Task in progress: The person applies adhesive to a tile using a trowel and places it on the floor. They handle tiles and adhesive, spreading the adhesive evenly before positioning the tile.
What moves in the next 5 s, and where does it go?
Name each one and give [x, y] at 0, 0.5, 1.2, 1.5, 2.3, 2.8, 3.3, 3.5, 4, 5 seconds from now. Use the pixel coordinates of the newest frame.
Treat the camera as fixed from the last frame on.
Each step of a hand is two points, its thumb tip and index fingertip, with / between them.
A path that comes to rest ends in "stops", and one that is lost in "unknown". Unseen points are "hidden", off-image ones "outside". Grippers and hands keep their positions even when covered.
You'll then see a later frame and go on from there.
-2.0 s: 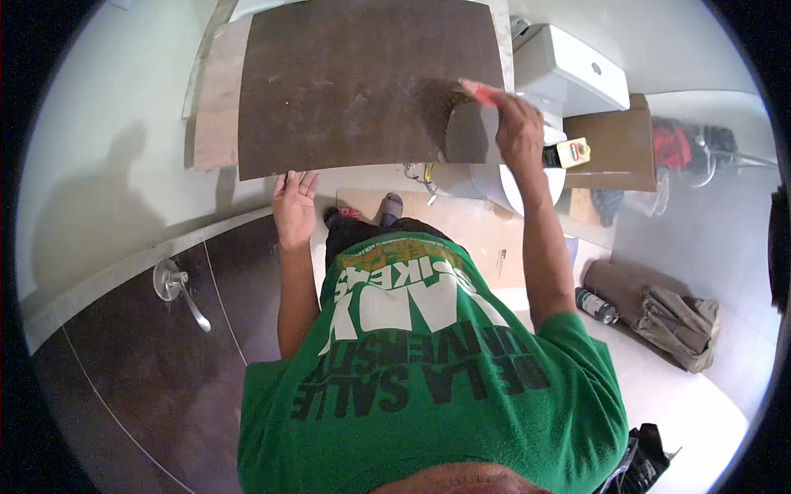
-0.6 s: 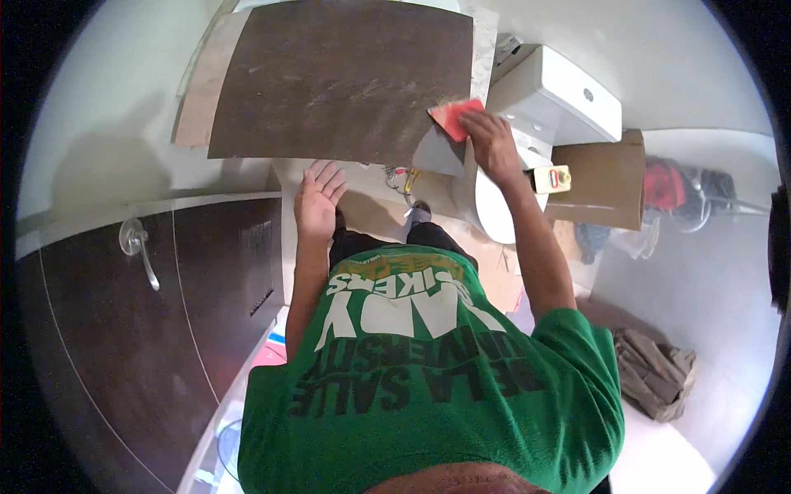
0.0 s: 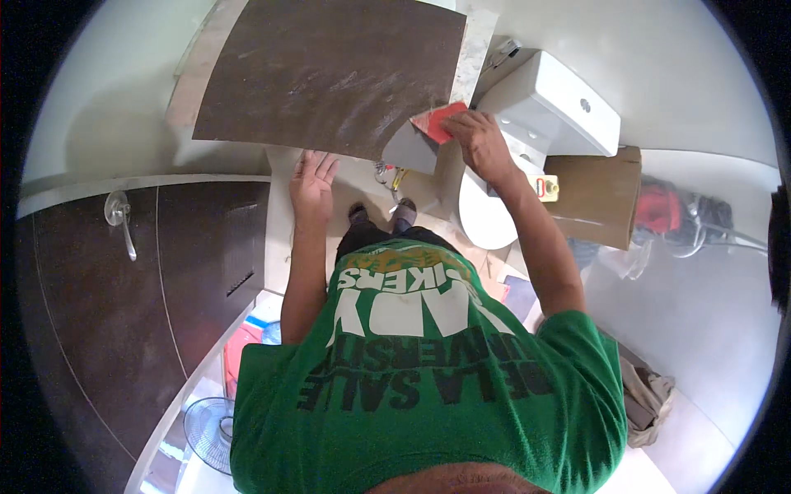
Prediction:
dark brown laminate sheet: [334, 74] [330, 75] [329, 79] [330, 78] [329, 81] [333, 78] [335, 81] [336, 84] [335, 88] [340, 91]
red adhesive spreader: [439, 121] [422, 146] [428, 149] [426, 115] [402, 176] [452, 169] [368, 130] [411, 140] [449, 174] [422, 125]
right hand: [461, 134]/[449, 125] [447, 163]/[433, 149] [445, 168]/[435, 154] [445, 144]/[433, 125] [419, 194]/[406, 178] [470, 184]/[455, 170] [401, 143]/[375, 136] [442, 151]/[417, 144] [472, 185]/[456, 169] [448, 134]/[430, 123]

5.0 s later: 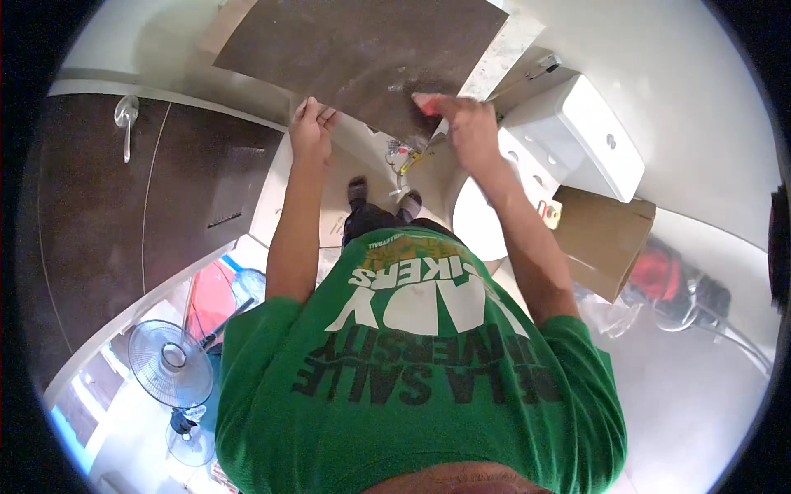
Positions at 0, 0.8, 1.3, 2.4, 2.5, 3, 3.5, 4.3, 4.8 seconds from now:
dark brown laminate sheet: [361, 56] [361, 56] [359, 44] [352, 35] [357, 36] [371, 35] [362, 36] [381, 34] [383, 56]
red adhesive spreader: [428, 104] [434, 167] [420, 146] [387, 156] [411, 139] [512, 185] [556, 211] stops
left hand: [310, 101]/[313, 102] [312, 99]/[314, 99] [314, 101]/[321, 101] [311, 99]/[323, 107] [312, 99]/[325, 106] [287, 100]/[303, 97] [273, 94]/[281, 99] [302, 88]/[310, 88] [302, 159]/[311, 160]
right hand: [452, 119]/[436, 104] [448, 187]/[434, 166] [425, 171]/[416, 149] [394, 182]/[391, 161] [399, 169]/[399, 147] [513, 222]/[518, 208] [539, 206]/[553, 206] [413, 201]/[416, 187] [361, 126]/[377, 115]

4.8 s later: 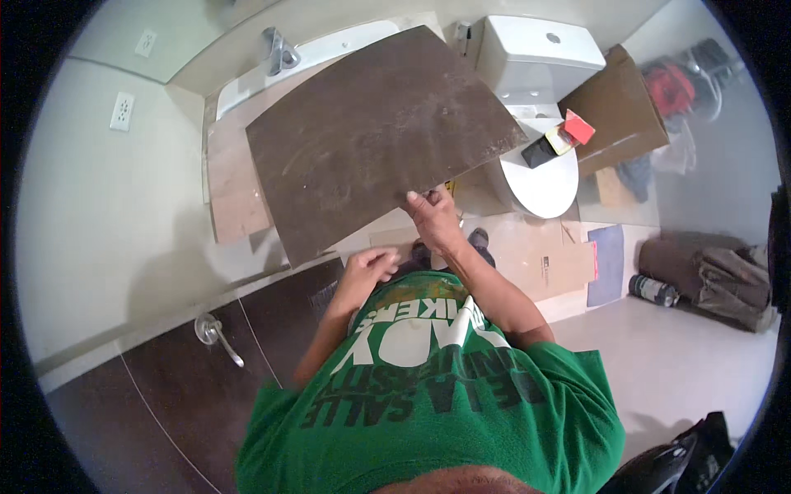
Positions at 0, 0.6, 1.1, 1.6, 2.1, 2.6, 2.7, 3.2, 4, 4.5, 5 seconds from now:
dark brown laminate sheet: [377, 136] [397, 124] [565, 191] [611, 306] [557, 327] [556, 322] [559, 322] [565, 322] [569, 326] [561, 325] [561, 325]
left hand: [390, 254]/[394, 251] [354, 273]/[354, 269] [367, 274]/[367, 270] [380, 251]/[378, 248] [380, 239]/[378, 240] [396, 244]/[391, 242] [418, 245]/[411, 242] [454, 250]/[440, 245] [490, 253]/[478, 252] [455, 271]/[450, 268] [395, 280]/[390, 273]
right hand: [412, 195]/[413, 179] [495, 120]/[489, 108] [682, 232]/[686, 208] [666, 363]/[672, 345] [580, 345]/[585, 338] [563, 339]/[570, 335] [568, 339]/[574, 335] [574, 338]/[575, 338] [570, 345]/[570, 349] [536, 312]/[540, 312] [476, 292]/[452, 286]

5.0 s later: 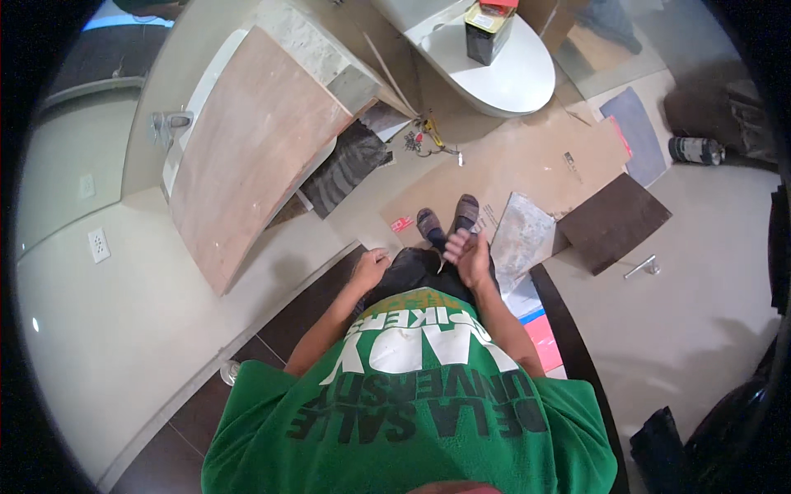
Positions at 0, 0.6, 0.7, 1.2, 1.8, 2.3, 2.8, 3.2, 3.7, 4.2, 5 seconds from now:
light plywood panel: [253, 154] [253, 154] [253, 154] [253, 154] [253, 154] [253, 154] [253, 154] [253, 154] [253, 154] [253, 154] [198, 228]
left hand: [391, 257]/[387, 251] [412, 274]/[414, 271] [408, 285]/[409, 275] [366, 261]/[371, 269] [379, 209]/[370, 199] [375, 182]/[366, 172] [378, 162]/[367, 151] [405, 171]/[399, 161] [408, 176]/[404, 165] [414, 165]/[409, 156] [211, 254]/[215, 237]
right hand: [485, 231]/[459, 234] [454, 253]/[436, 260] [443, 250]/[427, 258] [460, 224]/[435, 225] [506, 238]/[508, 242] [515, 233]/[522, 241] stops

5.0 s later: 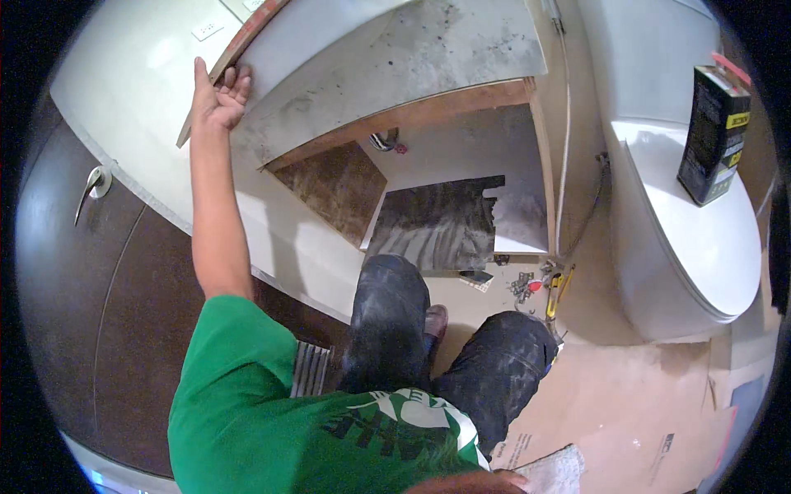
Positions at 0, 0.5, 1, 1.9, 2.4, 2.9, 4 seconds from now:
light plywood panel: [235, 52] [250, 24] outside [338, 69] [356, 85] [450, 59] [634, 408]
left hand: [203, 62]/[229, 69] [197, 79]/[212, 73] [192, 80]/[198, 68] [259, 175]/[266, 140] [164, 187]/[166, 163] [162, 110]/[172, 92] [674, 416]/[681, 403]

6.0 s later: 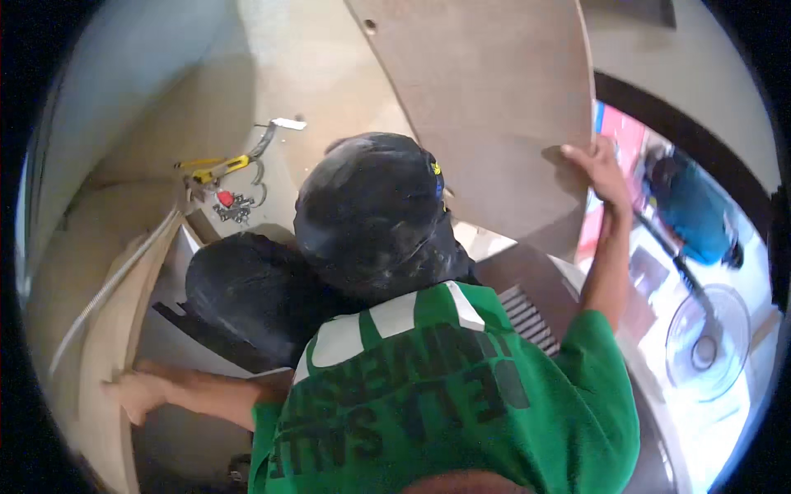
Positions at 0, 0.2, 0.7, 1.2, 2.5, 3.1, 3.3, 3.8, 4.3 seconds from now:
light plywood panel: [494, 111] [475, 152] [423, 164] [416, 155] [442, 114] stops
claw hammer: hidden hidden [511, 169] [511, 169] [515, 64] [518, 58] [515, 65] stops
left hand: [112, 372]/[105, 381] [103, 364]/[105, 373] [94, 362]/[90, 365] [93, 360]/[104, 380] [118, 395]/[112, 398] [95, 356]/[102, 364] [85, 351]/[93, 363] [225, 261]/[220, 259] [287, 259]/[265, 258]
right hand: [570, 144]/[569, 134] [530, 215]/[530, 206] [476, 195]/[481, 183] [494, 181]/[501, 189] [491, 71]/[512, 57] [488, 79]/[503, 69] [494, 80]/[512, 69] [476, 63]/[490, 50] [467, 63]/[484, 51]

